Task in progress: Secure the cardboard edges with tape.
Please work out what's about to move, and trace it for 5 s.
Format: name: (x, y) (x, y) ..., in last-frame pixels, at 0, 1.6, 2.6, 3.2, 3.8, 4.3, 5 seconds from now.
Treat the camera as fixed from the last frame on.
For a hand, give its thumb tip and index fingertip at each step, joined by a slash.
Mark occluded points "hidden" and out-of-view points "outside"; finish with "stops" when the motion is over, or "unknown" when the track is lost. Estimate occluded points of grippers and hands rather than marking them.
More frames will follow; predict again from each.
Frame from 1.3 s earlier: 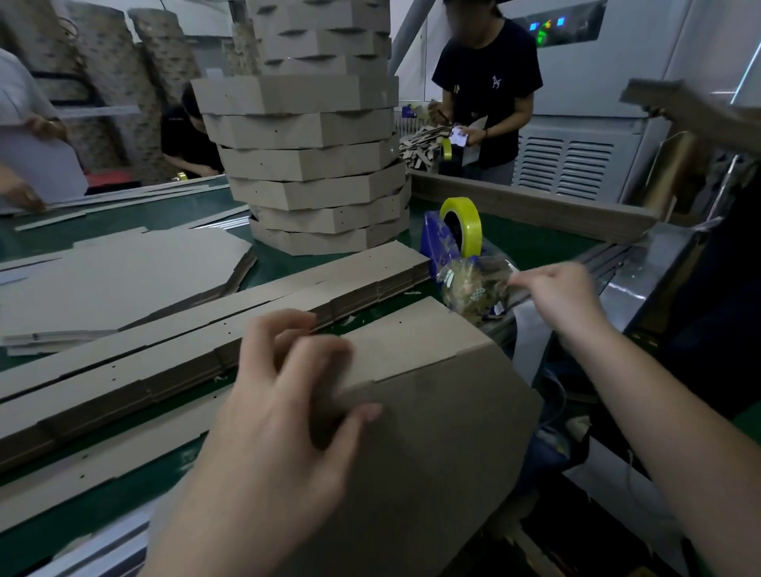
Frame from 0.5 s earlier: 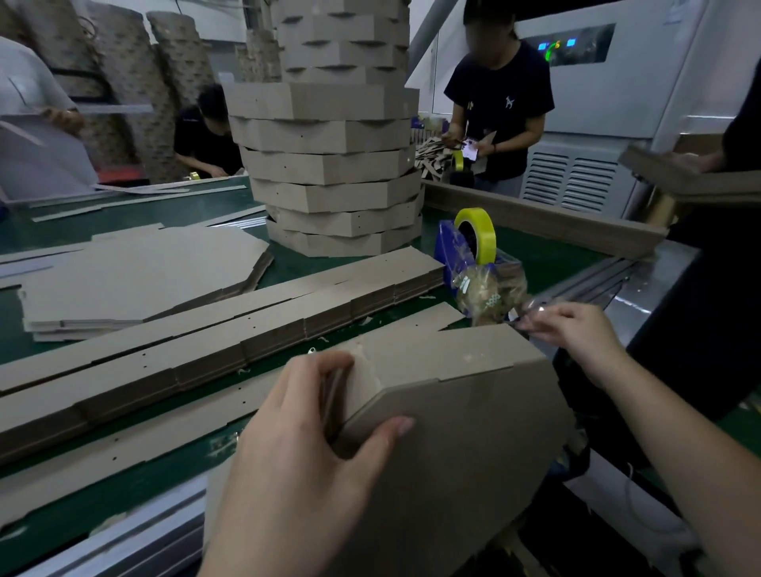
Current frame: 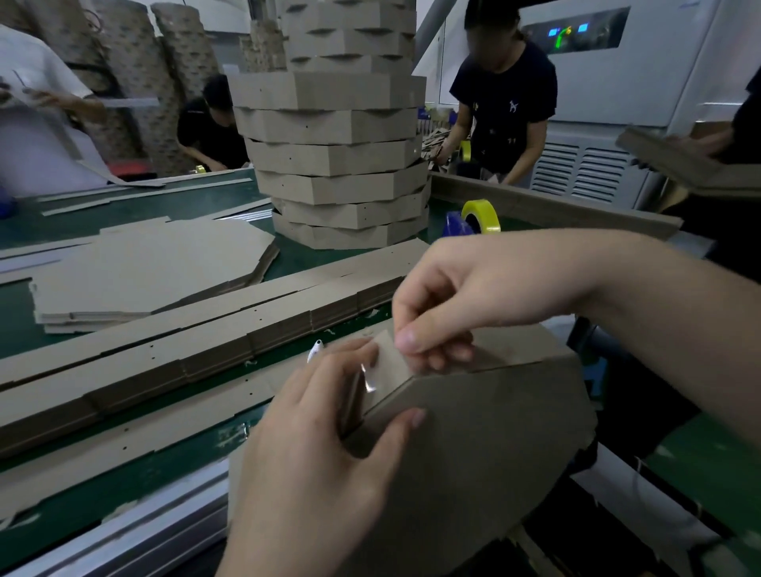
octagonal cardboard tray: (434, 458) (429, 451) (441, 438) (432, 448) (434, 457) (402, 460) (470, 460)
left hand: (428, 418)/(389, 352) (384, 411)/(370, 358) (390, 403)/(373, 339) (396, 416)/(348, 400) (376, 420)/(352, 353) (338, 394)/(314, 327) (454, 414)/(466, 336)
right hand: (393, 339)/(413, 360) (446, 258)/(478, 270) (558, 305)/(575, 313) (369, 338)/(396, 351) (357, 352)/(451, 353) (481, 398)/(441, 334) (516, 316)/(503, 331)

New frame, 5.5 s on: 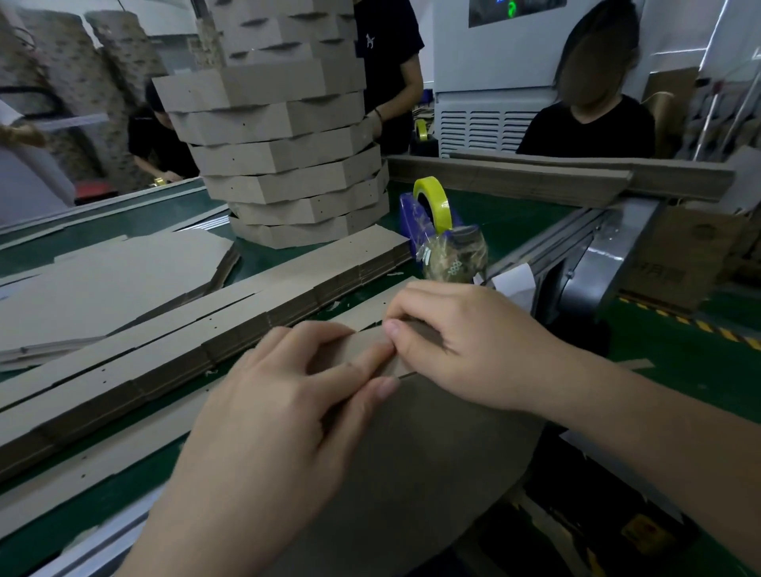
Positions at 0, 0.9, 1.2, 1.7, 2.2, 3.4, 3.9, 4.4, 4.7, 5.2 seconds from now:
octagonal cardboard tray: (380, 452) (355, 426) (349, 430) (357, 432) (356, 440) (362, 454) (387, 443) (372, 442) (368, 444) (370, 434)
left hand: (382, 379)/(393, 345) (328, 344)/(342, 318) (319, 346)/(334, 319) (338, 348)/(345, 333) (337, 364)/(347, 334) (399, 376)/(387, 327) (374, 409)/(368, 330) (387, 379)/(398, 334) (392, 362)/(398, 343) (376, 350)/(386, 334)
right hand: (381, 323)/(384, 333) (450, 222)/(456, 229) (466, 220)/(466, 222) (420, 247)/(419, 259) (361, 336)/(359, 376) (379, 313)/(381, 341) (440, 301)/(438, 310) (409, 309)/(412, 314) (388, 320)/(396, 329) (384, 315)/(413, 326)

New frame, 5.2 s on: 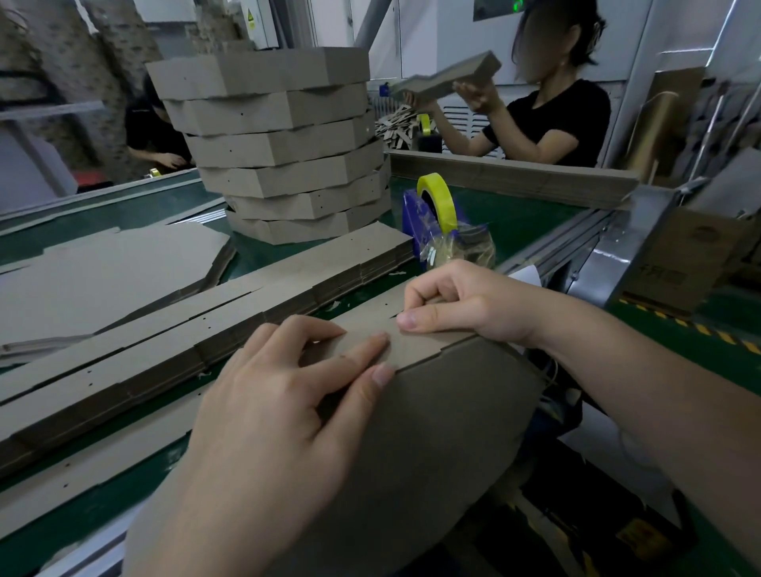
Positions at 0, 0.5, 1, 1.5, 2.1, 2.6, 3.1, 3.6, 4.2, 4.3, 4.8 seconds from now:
octagonal cardboard tray: (375, 452) (369, 449) (370, 448) (362, 454) (358, 465) (358, 475) (335, 465) (343, 463) (365, 445) (367, 442) (384, 449)
left hand: (383, 363)/(393, 343) (384, 369)/(392, 338) (380, 369)/(387, 334) (373, 368)/(375, 347) (360, 377)/(368, 346) (377, 355)/(377, 359) (348, 345)/(324, 374) (371, 406)/(333, 372) (346, 411)/(332, 320) (342, 430)/(325, 310) (398, 371)/(404, 341)
right hand: (390, 322)/(420, 334) (475, 199)/(474, 222) (465, 205)/(467, 207) (498, 252)/(503, 270) (394, 356)/(390, 385) (391, 370)/(359, 410) (471, 300)/(458, 305) (448, 314)/(432, 333) (476, 272)/(452, 299) (471, 266)/(450, 298) (430, 290)/(403, 302)

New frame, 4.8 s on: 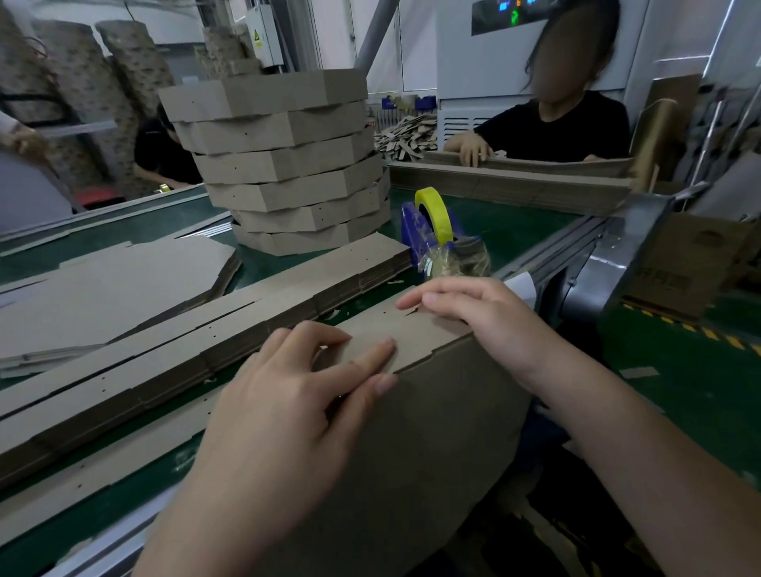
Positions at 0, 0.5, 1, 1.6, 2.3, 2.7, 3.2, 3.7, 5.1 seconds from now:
octagonal cardboard tray: (375, 446) (368, 440) (366, 438) (366, 437) (367, 458) (362, 462) (362, 453) (374, 451) (381, 441)
left hand: (384, 372)/(393, 345) (374, 364)/(384, 339) (371, 357)/(382, 332) (376, 359)/(378, 347) (381, 375)/(380, 357) (377, 364)/(395, 365) (399, 364)/(377, 382) (399, 374)/(380, 380) (422, 375)/(411, 362)
right hand: (419, 297)/(394, 309) (454, 232)/(457, 242) (474, 251)/(475, 260) (455, 285)/(441, 301) (401, 351)/(393, 387) (390, 367)/(384, 391) (413, 418)/(394, 455) (404, 318)/(404, 316) (409, 295)/(419, 332)

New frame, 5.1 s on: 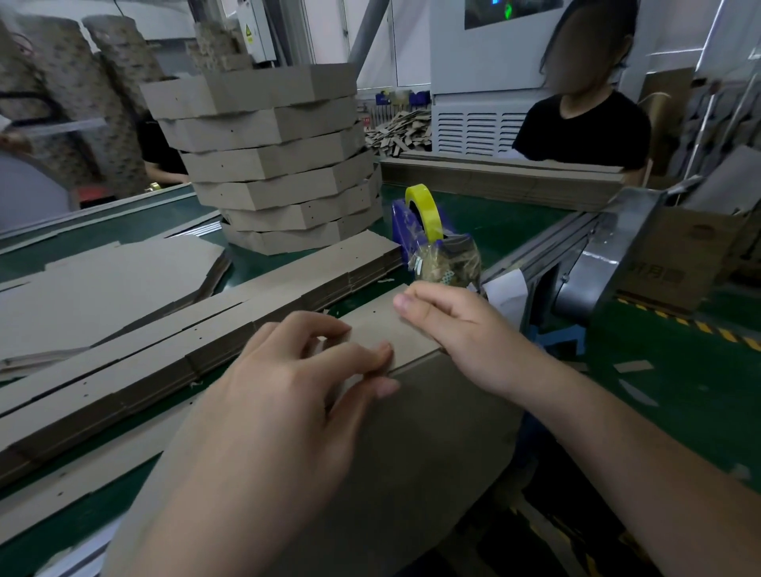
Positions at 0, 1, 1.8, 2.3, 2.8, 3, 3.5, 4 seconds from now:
piece of clear tape: hidden hidden (396, 270) (380, 343) (395, 343) hidden hidden hidden
left hand: (402, 379)/(394, 365) (383, 374)/(391, 337) (393, 367)/(367, 358) (392, 378)/(382, 357) (389, 369)/(373, 364) (400, 366)/(381, 356) (399, 364)/(374, 361) (392, 370)/(361, 367)
right hand: (392, 296)/(405, 333) (450, 226)/(454, 228) (417, 275)/(426, 295) (399, 336)/(412, 347) (414, 334)/(468, 345) (452, 203)/(456, 230) (446, 220)/(451, 228) (504, 273)/(513, 293)

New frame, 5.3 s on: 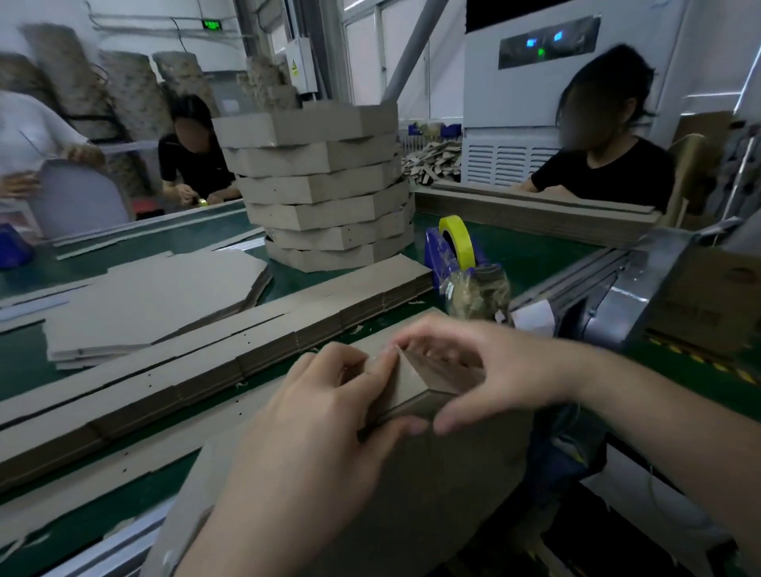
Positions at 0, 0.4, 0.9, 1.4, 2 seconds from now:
octagonal cardboard tray: (375, 488) (311, 273) outside (297, 46) (300, 78)

